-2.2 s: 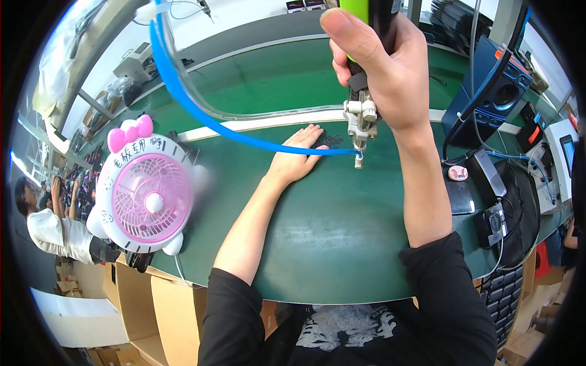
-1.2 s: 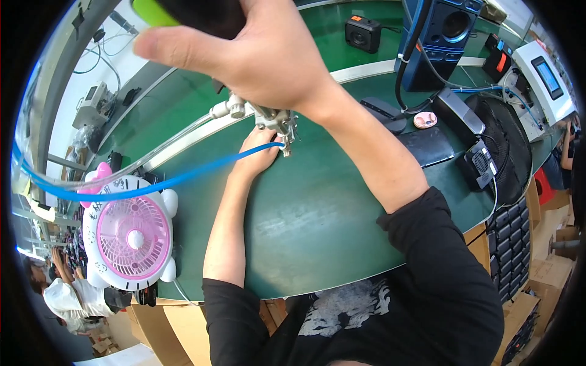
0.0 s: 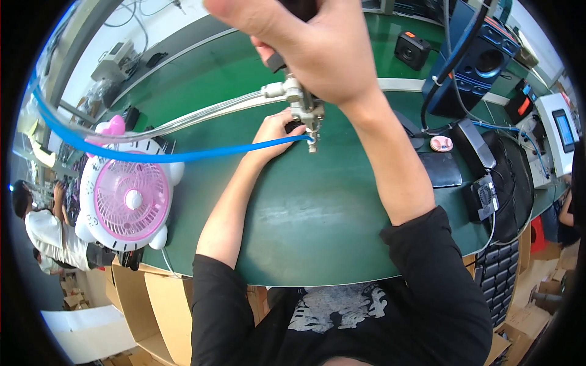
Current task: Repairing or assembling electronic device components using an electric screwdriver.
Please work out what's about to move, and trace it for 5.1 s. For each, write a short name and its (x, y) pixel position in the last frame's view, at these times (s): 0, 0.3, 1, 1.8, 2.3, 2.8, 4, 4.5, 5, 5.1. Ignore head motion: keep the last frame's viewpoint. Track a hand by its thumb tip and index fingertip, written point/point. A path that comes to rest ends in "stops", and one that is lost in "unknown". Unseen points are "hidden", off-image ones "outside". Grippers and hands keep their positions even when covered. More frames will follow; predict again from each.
black and green electric screwdriver: (298, 46) (292, 45) (257, 33) (291, 43) (285, 37) (302, 30) (288, 33) (309, 33) (316, 32) (311, 34)
left hand: (302, 132)/(304, 119) (297, 137)/(303, 125) (285, 130)/(280, 123) (295, 127)/(294, 118) (259, 103)/(261, 101) (268, 118)/(271, 115) (280, 107)/(277, 101) (294, 103)/(292, 104) (279, 117)/(275, 104) (272, 113)/(268, 99)
right hand: outside/(228, 3) (199, 12)/(236, 13) (180, 47)/(224, 20) (202, 7)/outside outside/(251, 7) outside/(273, 8) outside/(249, 6) outside outside outside/(236, 0)

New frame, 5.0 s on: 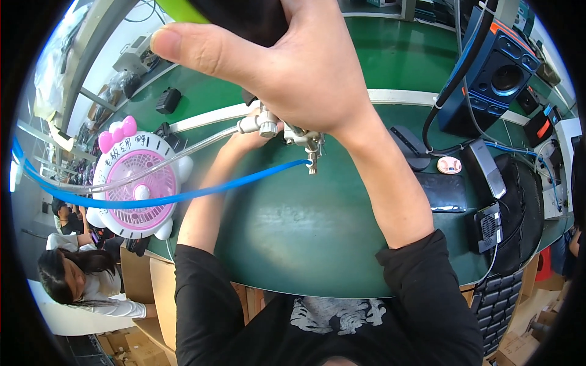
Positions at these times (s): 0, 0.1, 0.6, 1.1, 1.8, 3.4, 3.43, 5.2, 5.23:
black and green electric screwdriver: (270, 64) (265, 67) (265, 54) (281, 44) (291, 55) (252, 53) (251, 46) (141, 132) (146, 133)
small black speaker with strap: (168, 101) (168, 101) (168, 101) (168, 101) (168, 101) (168, 101) (168, 101) (209, 78) (207, 78)
left hand: (286, 125)/(285, 110) (279, 120)/(277, 106) (260, 114)/(258, 105) (266, 111)/(265, 104) (268, 110)/(270, 106) (254, 109)/(254, 104) (255, 107)/(255, 103) (205, 95)/(189, 87) (203, 95)/(187, 86)
right hand: (160, 28)/(202, 31) (153, 34)/(196, 36) (220, 21)/(247, 14) (264, 13)/(278, 9) (292, 33)/(296, 15) (198, 65)/(232, 27) (200, 56)/(234, 23) (135, 163)/(172, 61) (127, 176)/(159, 74)

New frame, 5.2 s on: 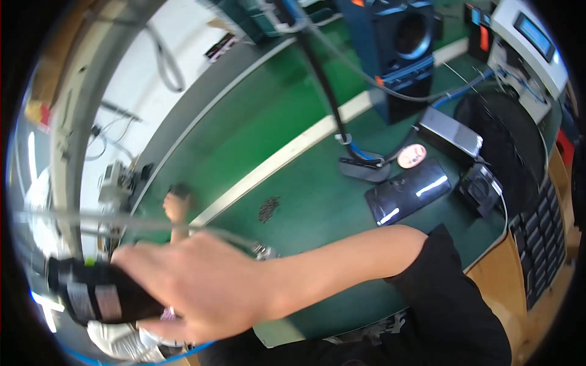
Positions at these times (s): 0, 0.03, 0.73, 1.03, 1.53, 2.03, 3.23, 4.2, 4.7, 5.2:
black and green electric screwdriver: (146, 293) (150, 291) (153, 238) (187, 199) (196, 242) (212, 248) (265, 254) (294, 321) (248, 321) (211, 279)
small black speaker with strap: (179, 193) (177, 194) (216, 220) (250, 239) (322, 255) (329, 256) (323, 250) (322, 264) stops
left hand: (188, 198)/(172, 197) (187, 198)/(171, 197) (180, 226)/(164, 217) (229, 256)/(217, 235) (297, 262)/(297, 244) (335, 281)/(299, 252) (332, 282)/(291, 242) (327, 292)/(290, 258) (332, 286)/(282, 252) (329, 288)/(286, 254)
right hand: (154, 309)/(136, 244) (154, 317)/(134, 254) (145, 292)/(145, 218) (151, 215)/(162, 176) (53, 262)/(88, 202) (89, 287)/(110, 223) unknown

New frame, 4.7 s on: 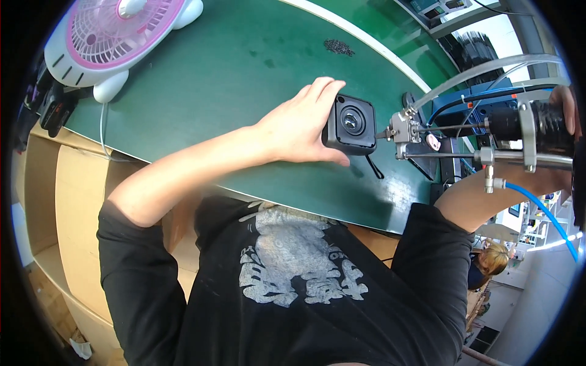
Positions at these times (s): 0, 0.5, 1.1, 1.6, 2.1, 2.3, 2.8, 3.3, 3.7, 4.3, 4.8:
black and green electric screwdriver: (536, 126) (497, 70) (461, 60) (525, 137) (511, 137) (488, 127) (501, 104) (488, 35) (499, 36) outside outside
small black speaker with strap: (350, 124) (349, 125) (349, 127) (350, 124) (350, 125) (350, 127) (350, 125) (300, 96) (340, 31) (366, 4) (390, 23)
left hand: (339, 156)/(339, 83) (339, 155)/(340, 89) (341, 160)/(339, 97) (340, 155)/(340, 93) (342, 158)/(342, 98) (345, 160)/(339, 99) (334, 155)/(338, 95) (274, 123)/(306, 62) (290, 59)/(321, 2) (359, 11)/outside (356, 22)/(382, 7)

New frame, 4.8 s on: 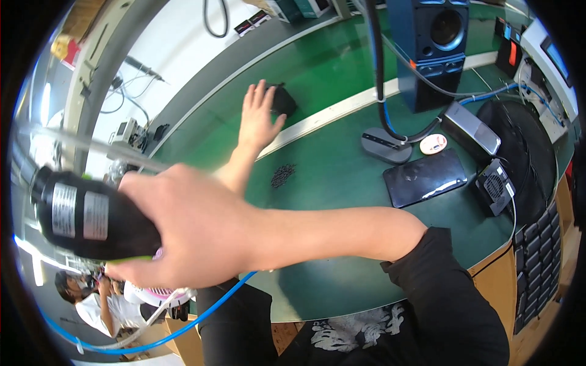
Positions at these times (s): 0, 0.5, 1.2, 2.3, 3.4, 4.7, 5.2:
black and green electric screwdriver: (146, 229) (146, 209) (156, 215) (185, 164) (181, 171) (166, 180) (167, 179)
left hand: (280, 117)/(271, 86) (276, 112)/(284, 84) (232, 171)/(210, 164) (228, 172)/(227, 175) (230, 173)/(203, 165) (232, 172)/(209, 164) (193, 183)/(211, 164)
right hand: (126, 268)/(150, 217) (128, 263)/(145, 214) (108, 239)/(104, 173) (145, 179)/(154, 145) (144, 191)/(151, 155) (134, 215)/(139, 168) (139, 209)/(137, 160)

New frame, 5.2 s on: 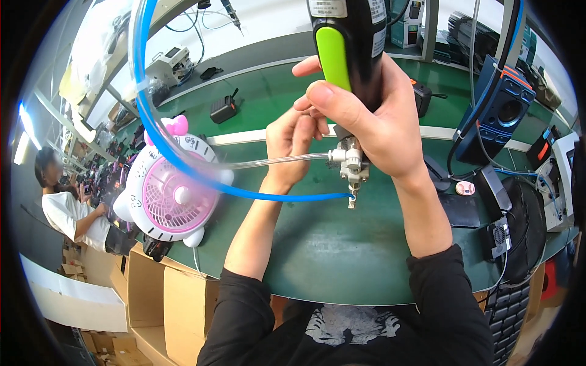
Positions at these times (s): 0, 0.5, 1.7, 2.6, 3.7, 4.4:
black and green electric screwdriver: (354, 91) (339, 96) (314, 84) (237, 74) (367, 83) (406, 121)
small black speaker with strap: (223, 109) (223, 109) hidden (234, 99) (319, 247) (328, 225)
left hand: (311, 116)/(327, 111) (314, 122)/(322, 106) (196, 127)/(189, 119) (235, 110)/(226, 88) (322, 245)/(332, 206) (347, 242)/(332, 192)
right hand: (309, 94)/(309, 58) (298, 106)/(299, 69) (293, 111)/(310, 77) (234, 145)/(261, 79) (342, 71)/(334, 60) (507, 17)/(372, 6)

